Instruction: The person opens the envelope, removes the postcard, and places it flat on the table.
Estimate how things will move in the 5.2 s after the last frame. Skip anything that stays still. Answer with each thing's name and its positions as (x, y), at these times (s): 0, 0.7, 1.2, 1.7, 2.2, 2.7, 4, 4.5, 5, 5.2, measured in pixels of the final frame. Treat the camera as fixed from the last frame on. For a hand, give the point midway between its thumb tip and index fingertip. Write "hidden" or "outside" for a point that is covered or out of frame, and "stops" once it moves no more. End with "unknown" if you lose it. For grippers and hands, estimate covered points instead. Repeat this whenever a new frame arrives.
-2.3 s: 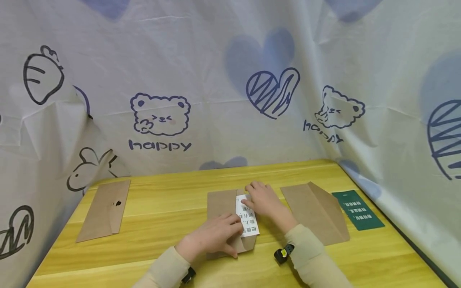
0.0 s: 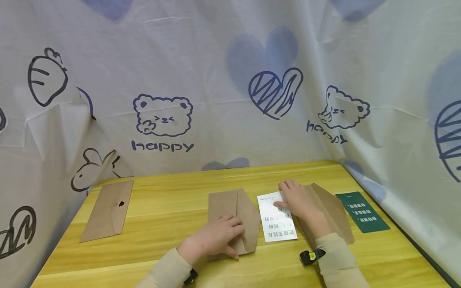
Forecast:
brown envelope with heart seal: (109, 210) (109, 210) (109, 210) (109, 210) (109, 210) (109, 210) (109, 210) (114, 214) (119, 218) (121, 220)
left hand: (238, 243) (239, 244) (237, 246) (239, 239) (213, 204) (176, 185) (120, 210) unknown
right hand: (273, 194) (272, 198) (271, 200) (270, 196) (269, 187) (255, 191) (190, 237) (171, 242) (154, 247) (148, 245)

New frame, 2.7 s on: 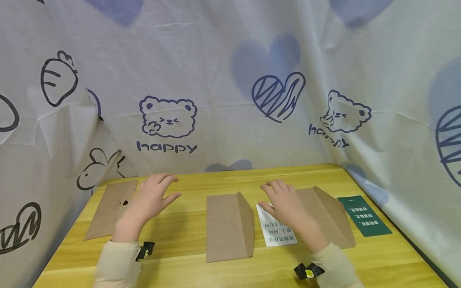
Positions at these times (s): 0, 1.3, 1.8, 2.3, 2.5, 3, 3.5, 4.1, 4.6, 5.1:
brown envelope with heart seal: (112, 209) (112, 209) (117, 212) (123, 216) (125, 218) (130, 220) (136, 228) (137, 233) stops
left hand: (180, 185) (124, 209) unknown
right hand: (257, 192) (192, 236) (174, 241) (157, 246) (151, 244) (141, 245) (146, 257) (146, 264) (138, 260) (146, 256)

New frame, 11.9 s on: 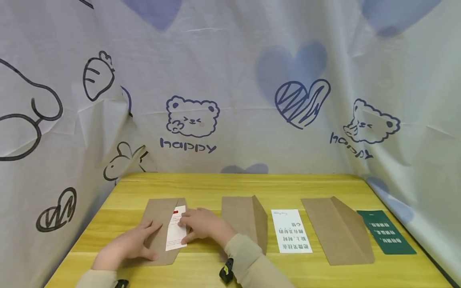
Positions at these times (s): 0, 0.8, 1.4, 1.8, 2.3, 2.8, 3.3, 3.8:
white postcard with red stripe: (176, 228) (178, 227) (179, 228) (181, 228) (191, 225) (201, 224) (199, 227) (197, 227)
right hand: (182, 230) (189, 218) (187, 208) (190, 209) (200, 206) (208, 205) stops

